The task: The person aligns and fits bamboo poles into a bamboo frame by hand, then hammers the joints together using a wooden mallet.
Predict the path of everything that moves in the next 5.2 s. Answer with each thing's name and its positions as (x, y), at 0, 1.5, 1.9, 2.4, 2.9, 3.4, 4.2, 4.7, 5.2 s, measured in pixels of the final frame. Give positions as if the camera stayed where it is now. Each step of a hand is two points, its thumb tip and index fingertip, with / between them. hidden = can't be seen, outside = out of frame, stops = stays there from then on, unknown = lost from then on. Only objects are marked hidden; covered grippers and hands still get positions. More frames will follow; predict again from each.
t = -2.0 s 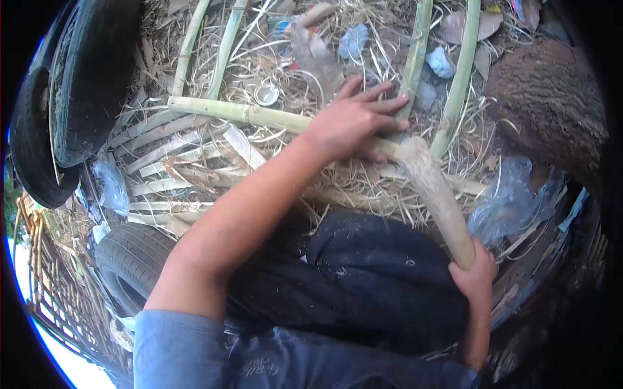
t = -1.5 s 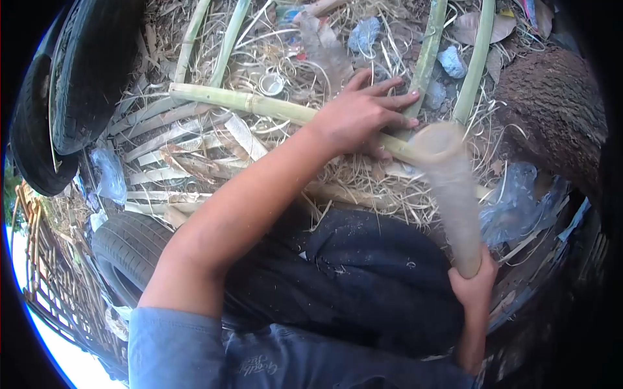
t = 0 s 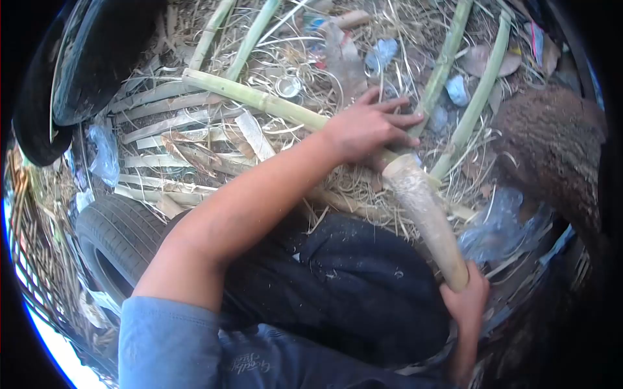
thick bamboo stick mallet: (429, 220) (437, 213) (507, 203) (493, 201) (473, 201) (470, 189) (481, 181) stops
green bamboo frame: (310, 119) (307, 117) (309, 117) (330, 134) (330, 134) (330, 134) (324, 129) (316, 124) (329, 127)
left hand: (383, 167)/(417, 140) (379, 174)/(413, 143) (379, 177)/(415, 140) outside/(345, 312) (374, 191)/(361, 155) (428, 287)/(464, 202) (376, 175)/(380, 139) (365, 162)/(389, 119) (381, 163)/(402, 127)
right hand: (450, 282)/(462, 267) (448, 271)/(456, 256) (457, 276)/(468, 263) (464, 276)/(479, 253) (465, 276)/(481, 264) (456, 248)/(474, 237) (434, 194)/(451, 182) (415, 140)/(416, 145) (423, 146)/(420, 156)

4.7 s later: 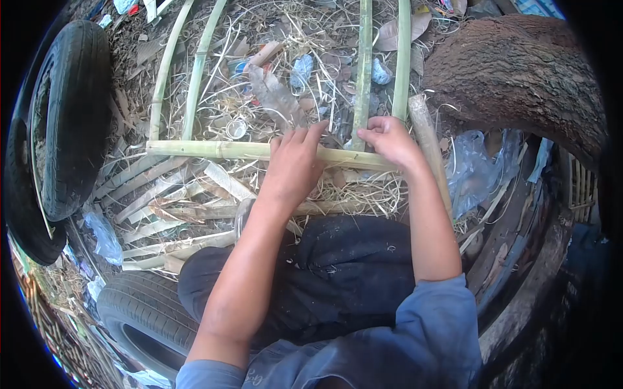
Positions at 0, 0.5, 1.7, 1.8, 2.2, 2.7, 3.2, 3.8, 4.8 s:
thick bamboo stick mallet: (431, 156) (431, 156) (431, 156) (431, 156) (431, 156) (431, 156) (430, 160) (454, 168) (421, 203)
green bamboo frame: (268, 152) (278, 150) (284, 151) (283, 150) (281, 150) (282, 150) (280, 150) (277, 150) (272, 149)
left hand: (319, 166)/(322, 124) (333, 162)/(335, 126) (337, 163)/(339, 143) (336, 162)/(338, 146) (337, 162)/(338, 145) (347, 163)/(335, 144) (350, 167)/(333, 145) stops
right hand: (355, 131)/(360, 134) (365, 132)/(367, 142) (365, 136)/(370, 135) (384, 130)/(392, 123) (377, 173)/(377, 152) (377, 165)/(373, 155) (427, 215)/(447, 196) (457, 235)/(466, 210) (444, 268)/(453, 239)

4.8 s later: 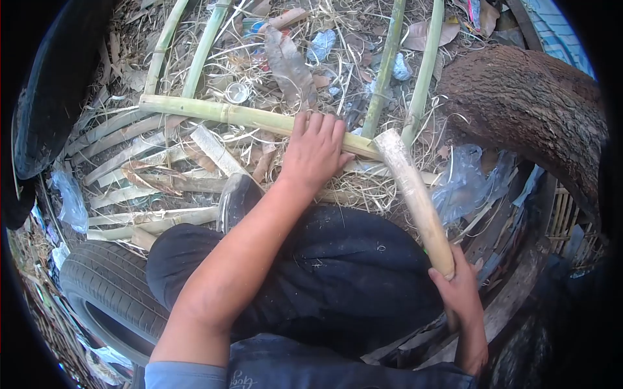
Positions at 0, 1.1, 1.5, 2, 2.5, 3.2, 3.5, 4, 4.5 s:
thick bamboo stick mallet: (421, 206) (413, 206) (430, 209) (448, 211) (486, 241) (443, 204) (440, 206) (434, 212) (425, 221)
green bamboo frame: (274, 122) (271, 123) (276, 124) (287, 114) (348, 87) (256, 113) (257, 115) (249, 108) (252, 114)
left hand: (351, 156)/(337, 129) (345, 156)/(334, 129) (349, 155)/(334, 129) (364, 149)/(351, 121) (409, 139)/(412, 67) (348, 170)/(344, 135) (348, 167)/(345, 136) (350, 164)/(341, 140) (348, 166)/(340, 142)
right hand: (434, 274)/(445, 247) (424, 276)/(440, 242) (421, 282)/(441, 254) (431, 282)/(448, 257) (436, 322)/(460, 290) (448, 245)/(463, 232) (392, 184)/(411, 144) (378, 172)/(395, 148) (376, 173)/(391, 150)

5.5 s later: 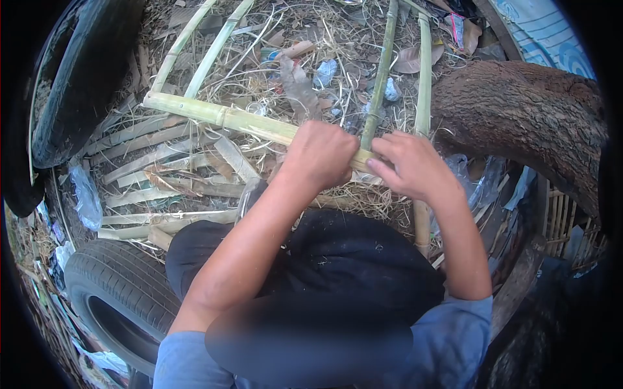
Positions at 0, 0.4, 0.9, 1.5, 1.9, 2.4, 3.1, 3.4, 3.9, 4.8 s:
green bamboo frame: (277, 131) (275, 131) (277, 135) (283, 136) (283, 140) (282, 140) (292, 131) (298, 136) (302, 140) (297, 137)
left hand: (340, 167)/(337, 154) (338, 168)/(333, 159) (339, 171)/(333, 162) (340, 163)/(339, 158) (337, 168)/(333, 163) (338, 165)/(336, 166) (347, 155)/(353, 139) (352, 164)/(354, 143) (354, 166)/(353, 149) (355, 168)/(347, 146)
right hand: (373, 162)/(381, 152) (378, 161)/(383, 161) (377, 170)/(382, 169) (371, 176)/(384, 168) (367, 177)/(378, 173) (362, 181)/(375, 180) (377, 165)/(376, 144) (371, 168)/(370, 148) stops

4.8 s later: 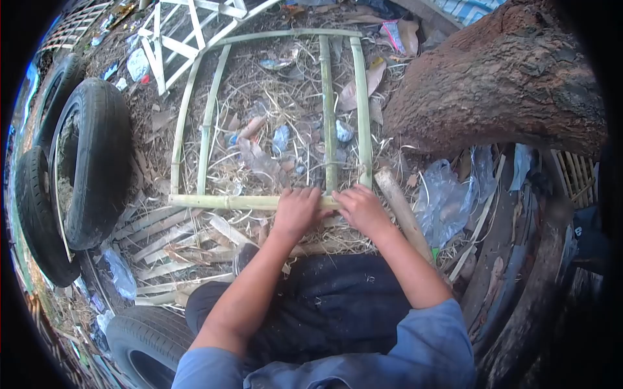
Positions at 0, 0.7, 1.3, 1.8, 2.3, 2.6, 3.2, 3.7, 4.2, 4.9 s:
thick bamboo stick mallet: (404, 214) (404, 214) (404, 214) (404, 214) (403, 215) (410, 213) (401, 220) (395, 230) (389, 236) (391, 233)
left hand: (328, 213)/(314, 196) (327, 213)/(315, 195) (328, 211)/(315, 197) (329, 212)/(316, 195) (329, 213)/(313, 197) (317, 209)/(312, 198) (313, 212)/(310, 197) (311, 205)/(312, 196) (315, 205)/(312, 196) (323, 205)/(312, 195)
right hand: (341, 209)/(334, 194) (341, 210)/(333, 195) (344, 209)/(334, 193) (343, 208)/(334, 193) (394, 226)/(411, 205) (417, 260)/(427, 246) (411, 278)/(421, 253) (401, 283)/(416, 255) (398, 289)/(409, 257) (391, 293)/(400, 258)

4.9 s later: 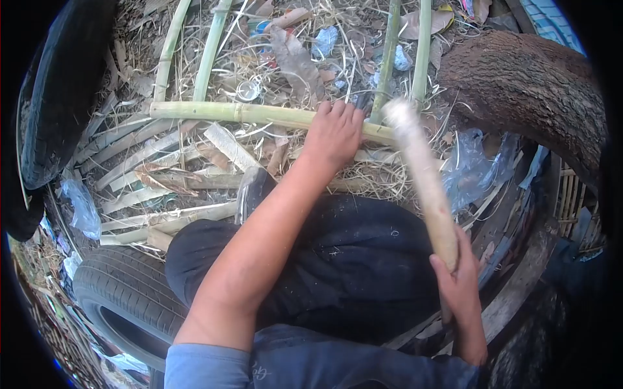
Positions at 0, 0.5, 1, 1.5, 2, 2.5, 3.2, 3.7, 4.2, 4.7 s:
thick bamboo stick mallet: (430, 190) (445, 189) (417, 195) (455, 182) (416, 196) (439, 186) (410, 203) (408, 201) (487, 183) (419, 170)
left hand: (362, 136)/(352, 120) (361, 137)/(351, 122) (361, 136)/(350, 120) (361, 139)/(348, 122) (364, 137)/(348, 119) (360, 136)/(343, 113) (361, 139)/(339, 116) (358, 138)/(338, 111) (351, 147)/(331, 118) (351, 149)/(329, 121)
right hand: (430, 260)/(447, 223) (431, 260)/(453, 223) (426, 263)/(444, 224) (436, 260)/(459, 226) (431, 259)/(452, 228) (432, 257)/(456, 231) (413, 265)/(432, 236) (408, 265)/(427, 240) (454, 267)/(483, 232) (432, 216)/(444, 190)

